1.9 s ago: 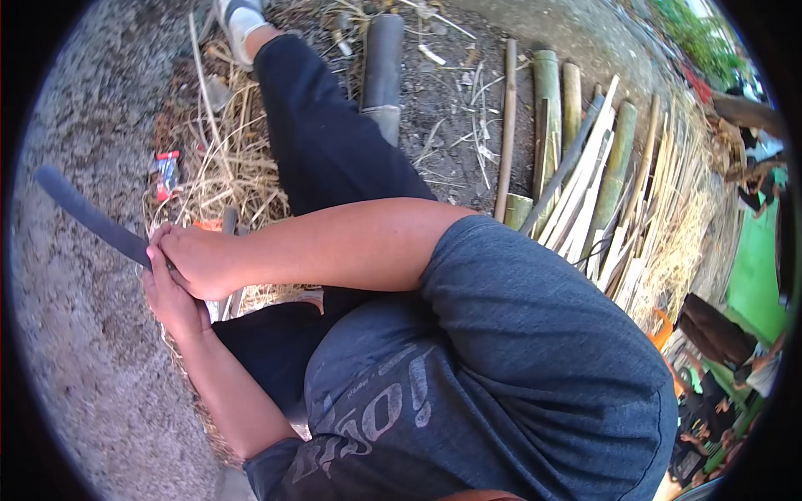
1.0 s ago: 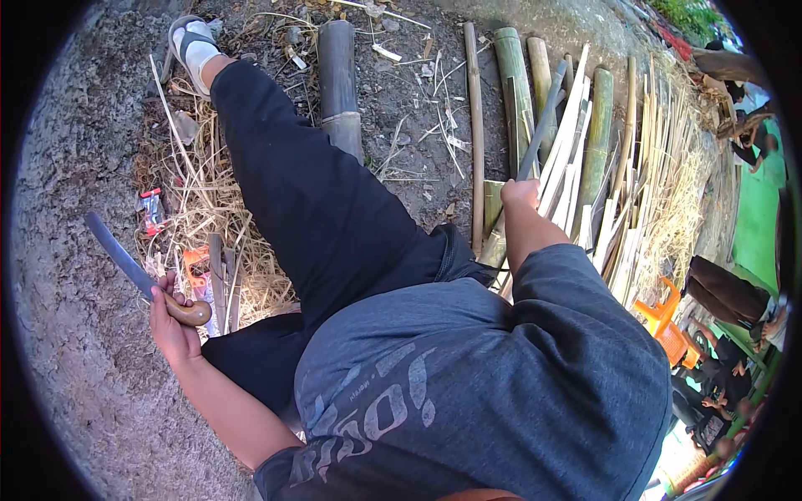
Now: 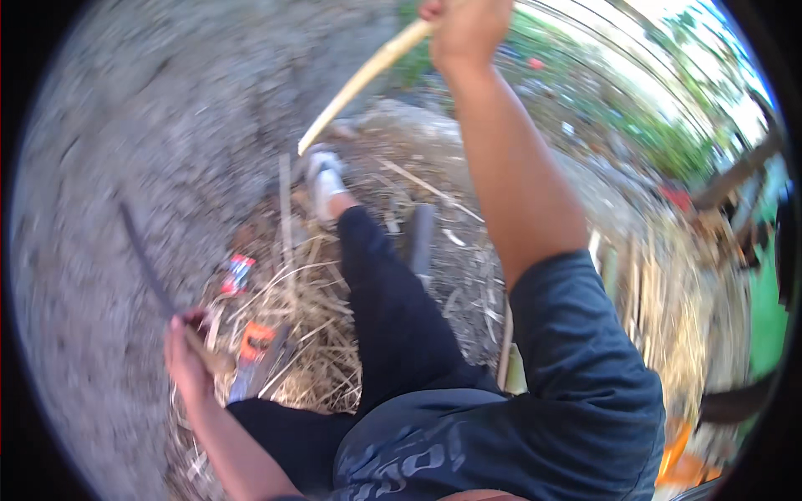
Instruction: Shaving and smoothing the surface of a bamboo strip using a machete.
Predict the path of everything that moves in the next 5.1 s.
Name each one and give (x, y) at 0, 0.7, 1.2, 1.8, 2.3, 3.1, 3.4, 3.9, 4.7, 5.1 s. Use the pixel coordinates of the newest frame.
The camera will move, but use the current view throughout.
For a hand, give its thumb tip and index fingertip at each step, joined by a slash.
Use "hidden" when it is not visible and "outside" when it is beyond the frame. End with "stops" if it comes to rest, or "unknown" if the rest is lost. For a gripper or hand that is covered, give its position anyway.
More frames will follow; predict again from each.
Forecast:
machete with wooden handle: (158, 291) (205, 310) (204, 309) (237, 301) (213, 326) (230, 313) (226, 323) (230, 319) (241, 302) (241, 304)
long flat bamboo strip: (407, 40) (197, 277) (193, 311) (207, 330) (202, 345) (213, 358) (211, 358) (213, 358) (219, 359) (218, 366)
left hand: (173, 317)/(190, 311) (208, 335)/(219, 334) (214, 327)/(222, 332) (216, 339)/(211, 325) (208, 376)/(201, 379) (210, 391)/(210, 406) (206, 392)/(205, 406) (207, 394)/(206, 407) (210, 402)/(207, 414) (208, 413)/(207, 426)
right hand: outside (261, 191)/(239, 190) (241, 354)/(245, 343) (256, 337)/(251, 330) (246, 339)/(263, 338) (257, 321)/(277, 319) (256, 324)/(278, 325) (253, 323)/(277, 324) (263, 323)/(282, 321) (258, 312)/(278, 314)

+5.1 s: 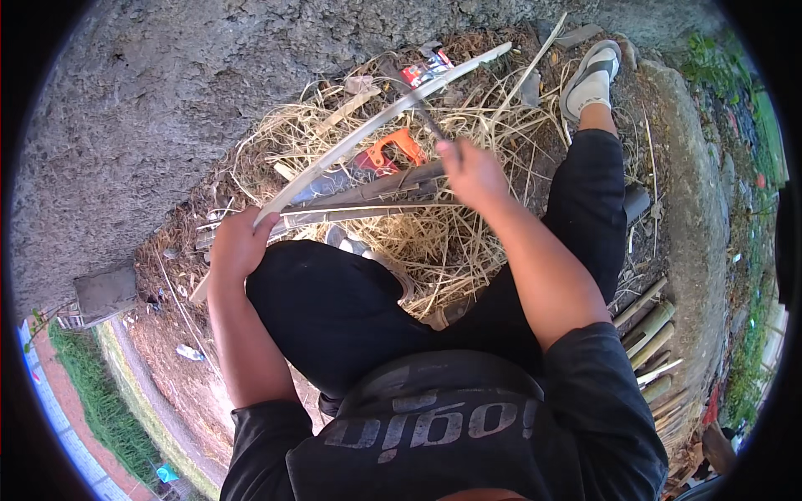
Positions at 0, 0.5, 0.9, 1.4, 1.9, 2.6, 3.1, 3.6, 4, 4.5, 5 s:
machete with wooden handle: (424, 113) (460, 101) (432, 123) (441, 125) (410, 137) (471, 121) (415, 146) (462, 127) (412, 146) (389, 157) (411, 147)
long flat bamboo strip: (331, 157) (325, 160) (316, 195) (312, 192) (297, 195) (301, 206) (326, 205) (286, 204) (287, 210) stops
left hand: (276, 209)/(262, 219) (256, 224)/(241, 236) (242, 259)/(226, 269) (241, 255)/(227, 265) (226, 260)/(212, 271) (226, 277)/(216, 287) (242, 289)/(239, 296) (211, 301)/(207, 312) (209, 303)/(203, 315) (214, 301)/(207, 314) (218, 300)/(210, 312)
right hand: (440, 140)/(455, 156) (469, 132)/(477, 154) (450, 152)/(465, 169) (451, 158)/(462, 173) (436, 165)/(445, 175) (480, 143)/(484, 165) (442, 178)/(460, 187) (473, 155)/(484, 173) (429, 173)/(446, 183) (415, 180)/(432, 190) (427, 175)/(444, 185)

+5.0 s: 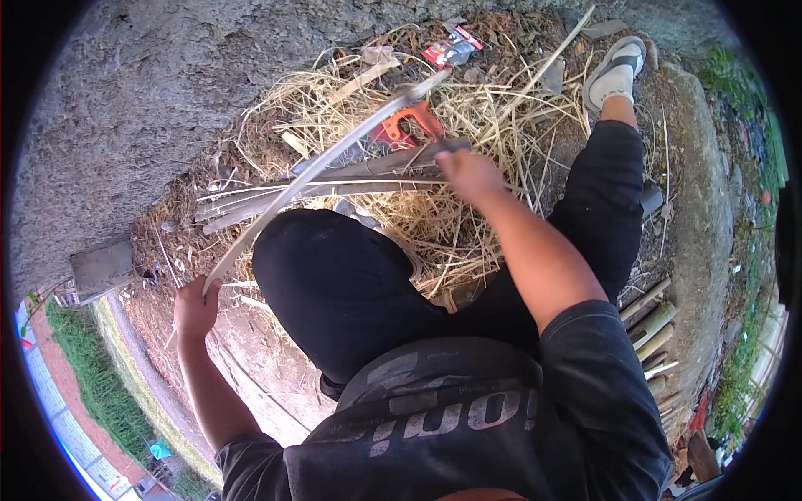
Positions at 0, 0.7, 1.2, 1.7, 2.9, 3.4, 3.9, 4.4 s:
machete with wooden handle: (426, 124) (462, 90) (560, 80) (443, 109) outside hidden hidden outside
long flat bamboo strip: (296, 185) (273, 170) (287, 131) (323, 159) outside outside outside outside
left hand: (215, 279)/(207, 292) (197, 282)/(193, 295) (195, 254)/(191, 268) (237, 234)/(230, 259) (230, 137)/(250, 165) (288, 24)/(354, 58) (359, 36)/(430, 71) outside
right hand: (441, 153)/(457, 164) (476, 121)/(483, 137) (542, 88)/(526, 105) (468, 135)/(479, 147) (545, 24)/(539, 37) outside unknown

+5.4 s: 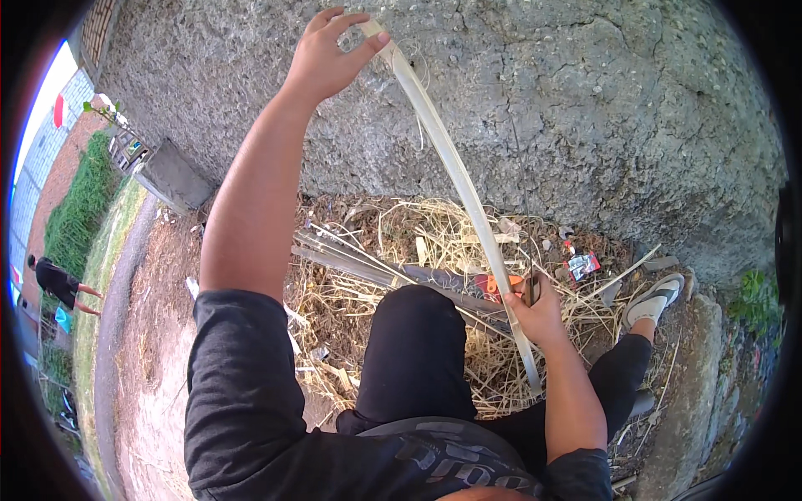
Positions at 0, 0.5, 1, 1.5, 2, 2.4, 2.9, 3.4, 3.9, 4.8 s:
machete with wooden handle: (526, 244) (529, 245) (525, 251) (503, 197) (607, 246) (511, 279) (555, 292) (564, 283) (519, 267) (567, 280)
long flat bamboo strip: (459, 173) (450, 193) (445, 191) (432, 196) (456, 259) (452, 266) (461, 263) (462, 268) (463, 261) (468, 266)
left hand: (385, 40)/(362, 9) (383, 58)/(371, 59) (250, 26)/(255, 36) (371, 152)/(388, 89) (354, 251)/(333, 249) (372, 267)/(349, 270) (391, 263)/(367, 264) (397, 268)/(374, 269) stops
right hand: (510, 291)/(523, 278) (511, 300)/(522, 294) (510, 305)/(522, 296) (515, 268)/(527, 252) (586, 260)/(595, 268) (522, 318)/(523, 328) (553, 304)/(545, 318) (563, 304)/(558, 323) (532, 301)/(526, 318) (565, 297)/(557, 316)

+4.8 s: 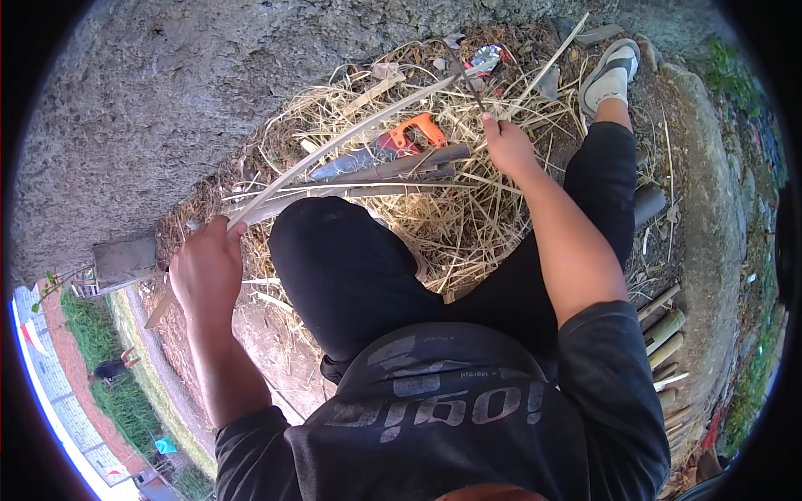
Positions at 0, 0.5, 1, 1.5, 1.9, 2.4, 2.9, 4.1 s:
machete with wooden handle: (474, 91) (392, 112) (417, 116) (482, 85) (368, 109) (468, 82) (450, 54) (343, 128)
long flat bamboo strip: (311, 159) (305, 160) (255, 190) (253, 195) (255, 192) (257, 193) (256, 186) (275, 162)
left hand: (235, 221)/(221, 234) (236, 216)/(223, 229) (245, 209)/(233, 219) (241, 216)/(239, 219) (240, 214)/(226, 224) (244, 220)/(240, 222) (241, 220)/(242, 222) (226, 203)/(215, 215)
right hand: (480, 112)/(488, 136) (422, 143)/(438, 157) (433, 135)/(440, 151) (499, 107)/(503, 131) (419, 147)/(436, 158) (488, 112)/(490, 135) (475, 100)/(475, 124) (393, 166)/(412, 173)

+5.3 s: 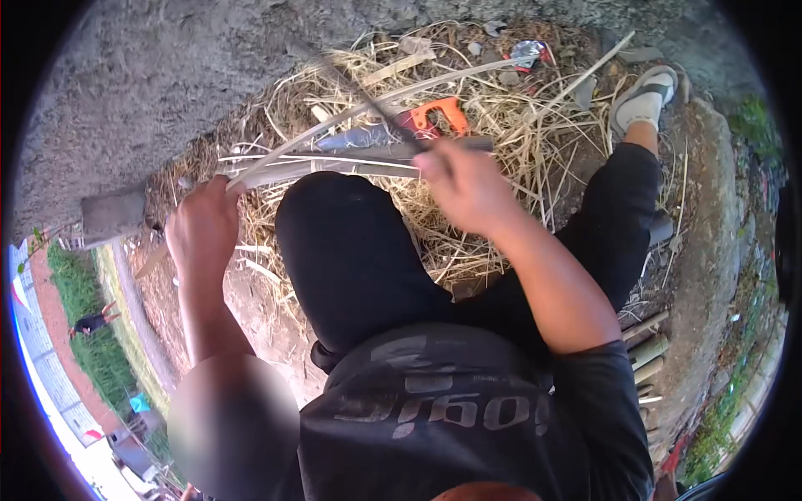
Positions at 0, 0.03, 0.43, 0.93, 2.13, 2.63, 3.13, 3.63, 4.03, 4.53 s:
machete with wooden handle: (373, 105) (360, 115) (509, 80) (395, 95) (486, 85) (442, 81) (364, 101) (489, 83) (439, 71) (493, 72)
long flat bamboo strip: (316, 129) (318, 125) (326, 123) (334, 109) (335, 113) (331, 105) (310, 109) (320, 112) (334, 103) (333, 114)
left hand: (230, 184)/(220, 189) (231, 179)/(221, 183) (235, 179)/(221, 182) (228, 171)/(216, 172) (232, 174)/(214, 186) (226, 165)/(211, 169) (219, 163)/(204, 164) (225, 166)/(208, 181) (229, 163)/(208, 183) (234, 172)/(221, 185)
right hand: (437, 145)/(444, 146) (422, 155)/(432, 152) (514, 108)/(520, 131) (434, 134)/(450, 153) (499, 107)/(499, 128) (474, 111)/(482, 135) (413, 136)/(426, 154) (497, 102)/(497, 125) (463, 108)/(468, 132) (505, 103)/(507, 126)

